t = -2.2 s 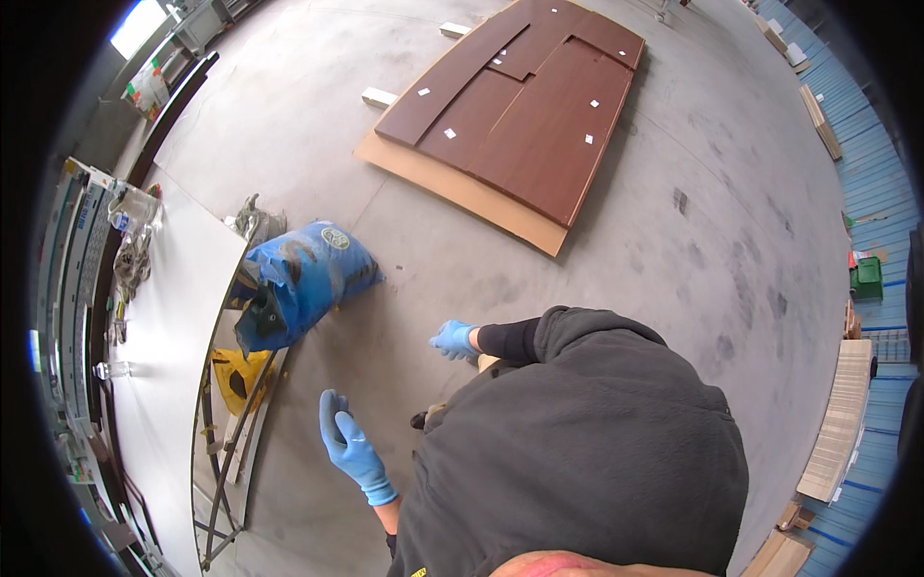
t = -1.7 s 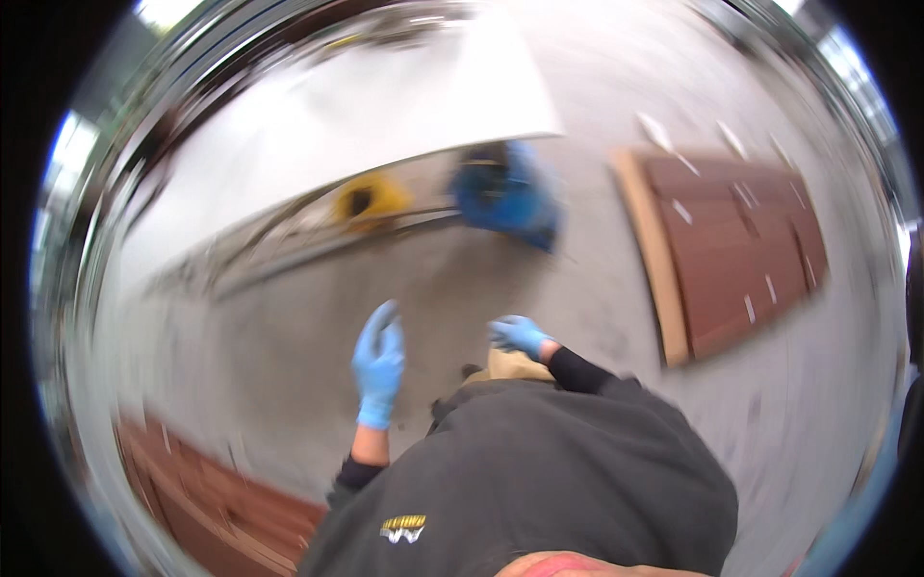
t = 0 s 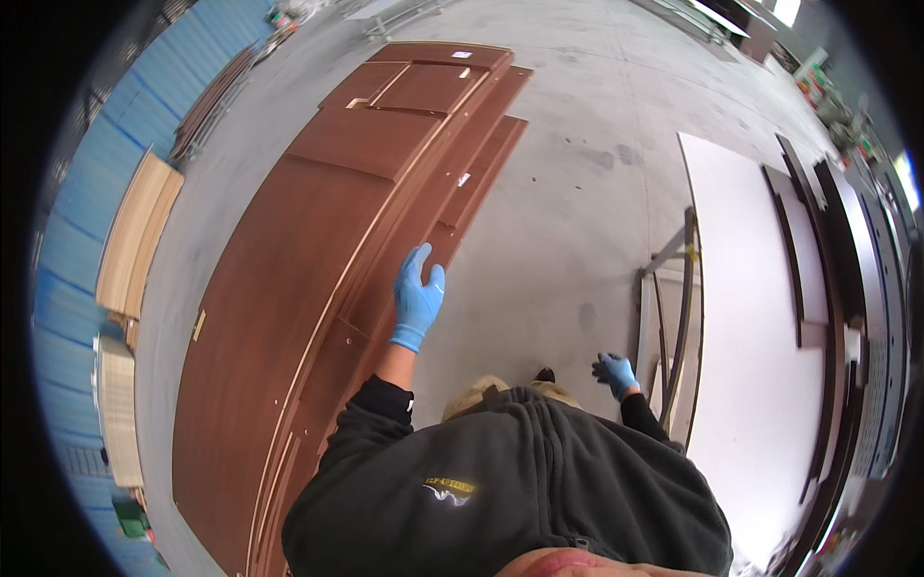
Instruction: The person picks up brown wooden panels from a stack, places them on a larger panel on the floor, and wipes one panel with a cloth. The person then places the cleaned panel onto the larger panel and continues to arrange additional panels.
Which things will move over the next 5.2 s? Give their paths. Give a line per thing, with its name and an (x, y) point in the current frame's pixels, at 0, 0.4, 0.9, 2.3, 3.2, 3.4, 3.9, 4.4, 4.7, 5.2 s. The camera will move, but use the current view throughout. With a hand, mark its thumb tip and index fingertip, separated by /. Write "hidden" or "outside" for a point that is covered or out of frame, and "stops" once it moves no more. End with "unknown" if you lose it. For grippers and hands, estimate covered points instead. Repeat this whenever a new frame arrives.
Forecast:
small notched brown wooden panels: (426, 89) (426, 89) (426, 89) (421, 84) (455, 80) (450, 108) (450, 104) (446, 90) (455, 70) (454, 51)
left hand: (439, 267)/(429, 249) (390, 190)/(372, 182) (382, 174)/(361, 163) (385, 125)/(362, 120) (361, 87)/(340, 89) (339, 96)/(317, 98) (351, 104)/(334, 96) (381, 111)/(377, 101) (395, 91)/(386, 106) (415, 89)/(402, 102)
right hand: (598, 354)/(595, 356) (508, 185)/(508, 187) (493, 105)/(496, 106) (447, 100)/(466, 73) (480, 108)/(480, 121) (476, 105)/(479, 117) (481, 103)/(479, 110) (476, 108)/(478, 119) (485, 103)/(484, 109) (491, 102)/(486, 107)

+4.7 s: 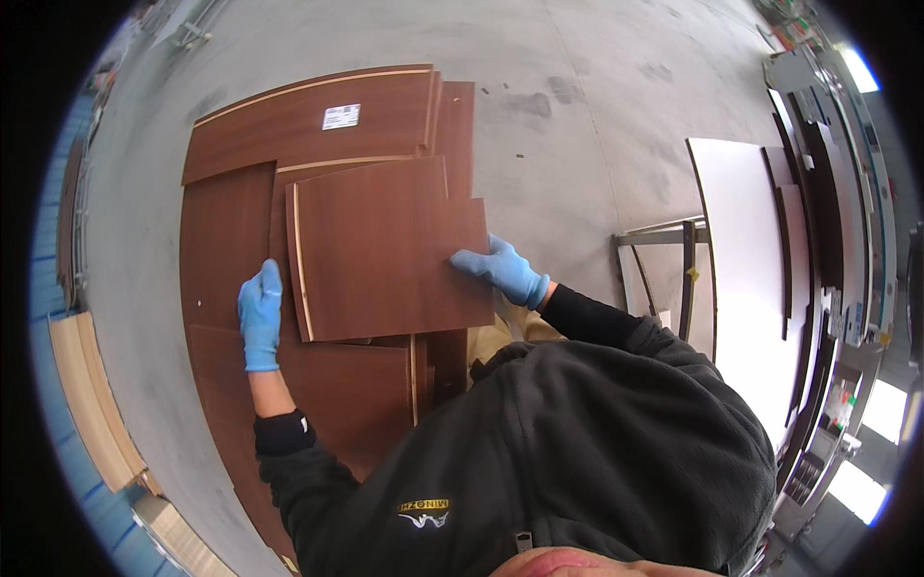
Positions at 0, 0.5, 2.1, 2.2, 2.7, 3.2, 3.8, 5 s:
small notched brown wooden panels: (387, 251) (387, 260) (849, 261) (848, 258) (823, 251) (802, 246) (826, 269) hidden
left hand: (270, 265)/(273, 289) (310, 267)/(305, 301) (790, 205)/(775, 193) (779, 199)/(765, 193) (718, 194)/(701, 196) (709, 213)/(692, 207) (352, 372)/(315, 401) (368, 422)/(365, 417)
right hand: (458, 256)/(447, 243) (471, 255)/(456, 252) (790, 272)/(790, 270) (798, 271)/(798, 270) (792, 273)/(792, 272) (788, 283)/(777, 279) (607, 205)/(597, 195) (380, 315)/(367, 317)

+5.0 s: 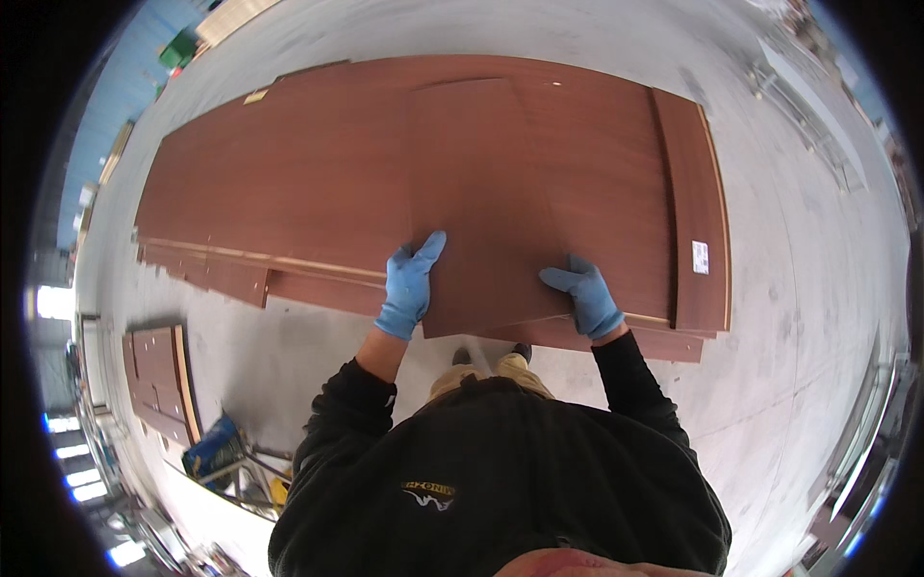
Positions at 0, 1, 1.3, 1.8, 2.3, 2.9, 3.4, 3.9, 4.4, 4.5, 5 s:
rectangular brown wooden panel: (484, 209) (165, 341) (145, 363) (121, 381) (105, 342) (94, 292) (94, 266) (98, 264) (103, 278) (102, 281) (105, 293)
left hand: (441, 238)/(438, 232) (179, 394)/(183, 377) (161, 386)/(162, 372) (137, 397)/(139, 390) (116, 362)/(117, 357) (101, 309)/(102, 303) (91, 276)/(93, 273) (99, 267)/(101, 266) (106, 281)/(111, 282) (105, 283)/(110, 284) (109, 292)/(110, 292)
right hand: (548, 275)/(541, 259) (212, 327)/(226, 334) (170, 341)/(178, 328) (122, 342)/(115, 344) (98, 298)/(98, 293) (87, 286)/(84, 280) (107, 248)/(111, 248) (105, 247)/(108, 244) (103, 264)/(106, 260) (103, 267)/(106, 263) (103, 285)/(106, 279)

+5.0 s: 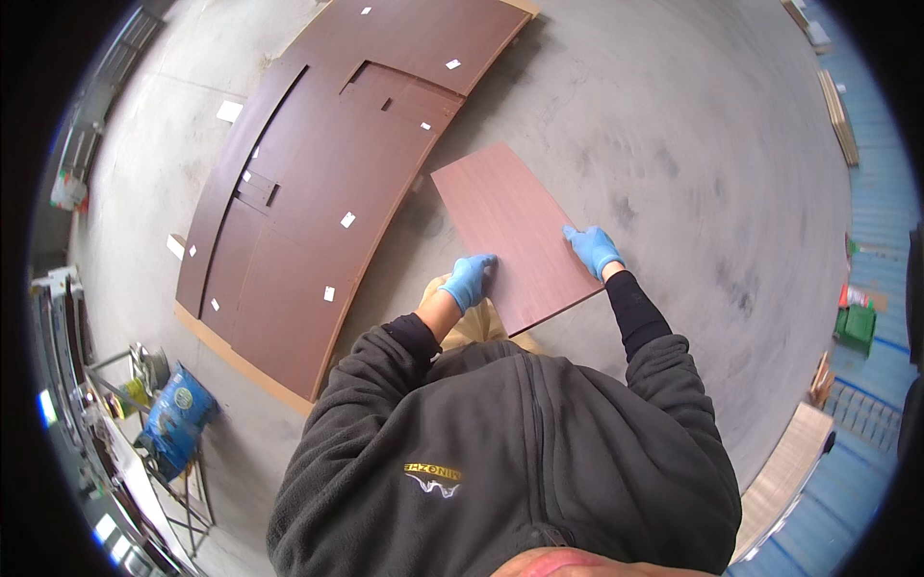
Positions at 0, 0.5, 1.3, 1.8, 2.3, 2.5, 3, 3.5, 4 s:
rectangular brown wooden panel: (515, 235) (500, 148) (493, 125) (492, 120) (452, 113) (417, 128) (275, 292) (224, 456) (245, 541)
left hand: (494, 269)/(493, 268) (490, 161)/(490, 164) (487, 134)/(486, 146) (485, 126)/(484, 138) (464, 128)/(468, 130) (427, 148)/(436, 149) (303, 351)/(312, 326) (258, 495)/(266, 484) (270, 563)/(278, 557)
right hand: (565, 230)/(579, 245) (529, 113)/(546, 125) (506, 89)/(523, 96) (505, 85)/(522, 91) (490, 72)/(505, 80) (462, 82)/(475, 91) (320, 243)/(327, 238) (222, 421)/(230, 416) (225, 526)/(231, 522)

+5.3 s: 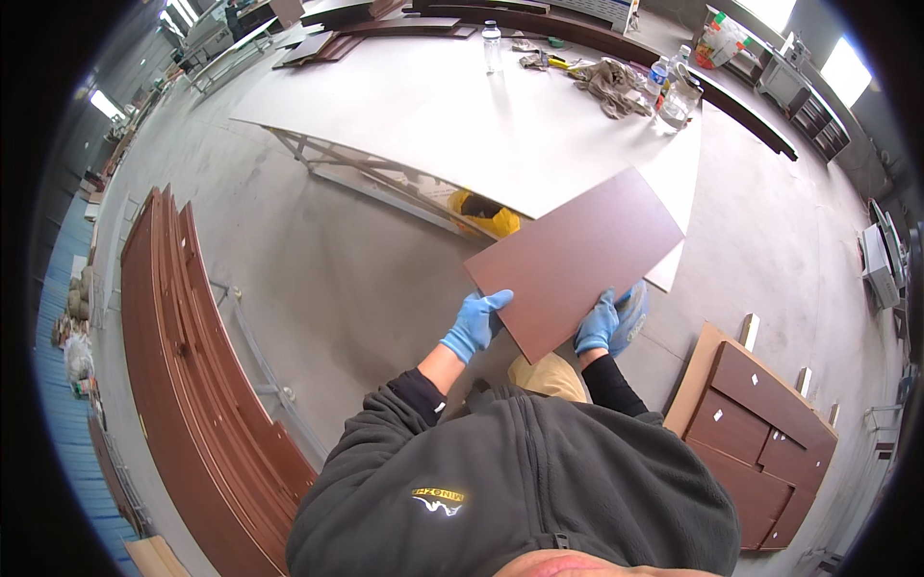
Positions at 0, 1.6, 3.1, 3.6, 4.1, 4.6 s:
rectangular brown wooden panel: (572, 263) (574, 172) stops
clear plastic bottle with black cap: (492, 48) (492, 48) (540, 126) (556, 141) (554, 118) (508, 79)
beige wiping cloth: (624, 98) (600, 60) (598, 80) (623, 103) (633, 106) (627, 100)
left hand: (507, 293)/(513, 279) (483, 76)/(464, 63) (542, 139)/(539, 146) (557, 158)/(549, 159) (549, 135)/(548, 128) (517, 90)/(503, 79)
right hand: (611, 288)/(594, 288) (610, 97)/(616, 96) (594, 152)/(586, 153) (609, 173)/(596, 177) (625, 165)/(639, 163) (630, 150)/(636, 142)

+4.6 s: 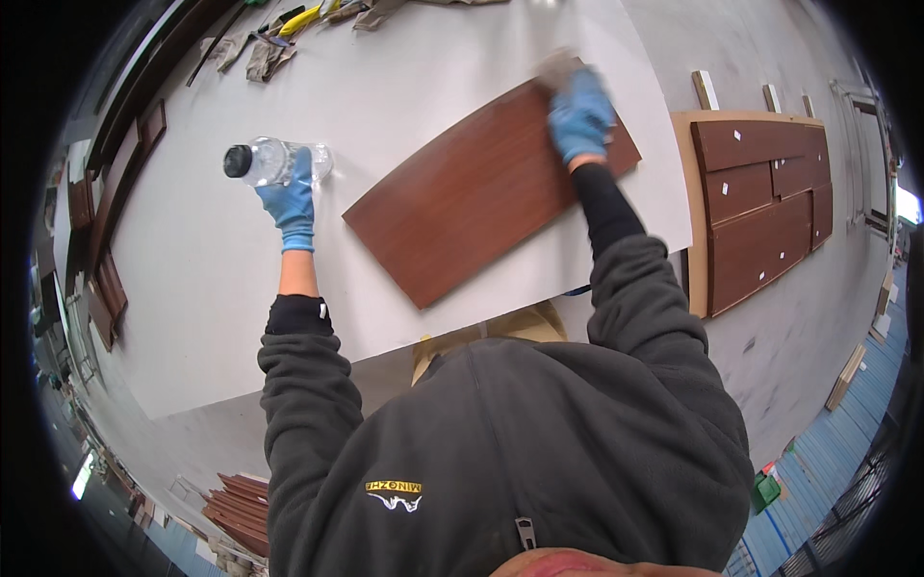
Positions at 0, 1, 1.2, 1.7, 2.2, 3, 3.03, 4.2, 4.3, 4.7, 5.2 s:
beige wiping cloth: (560, 75) (559, 52) (596, 115) (610, 135) (607, 112) (461, 201) (427, 242) (389, 209) (384, 275) (519, 77) (353, 251)
right hand: (554, 92)/(553, 68) (562, 75)/(571, 49) (606, 139)/(616, 113) (619, 158)/(631, 132) (602, 140)/(622, 117) (483, 228)/(481, 199) (460, 253)/(453, 226) (422, 226)/(408, 200) (410, 272)/(387, 256) (508, 103)/(518, 84) (381, 248)/(349, 236)

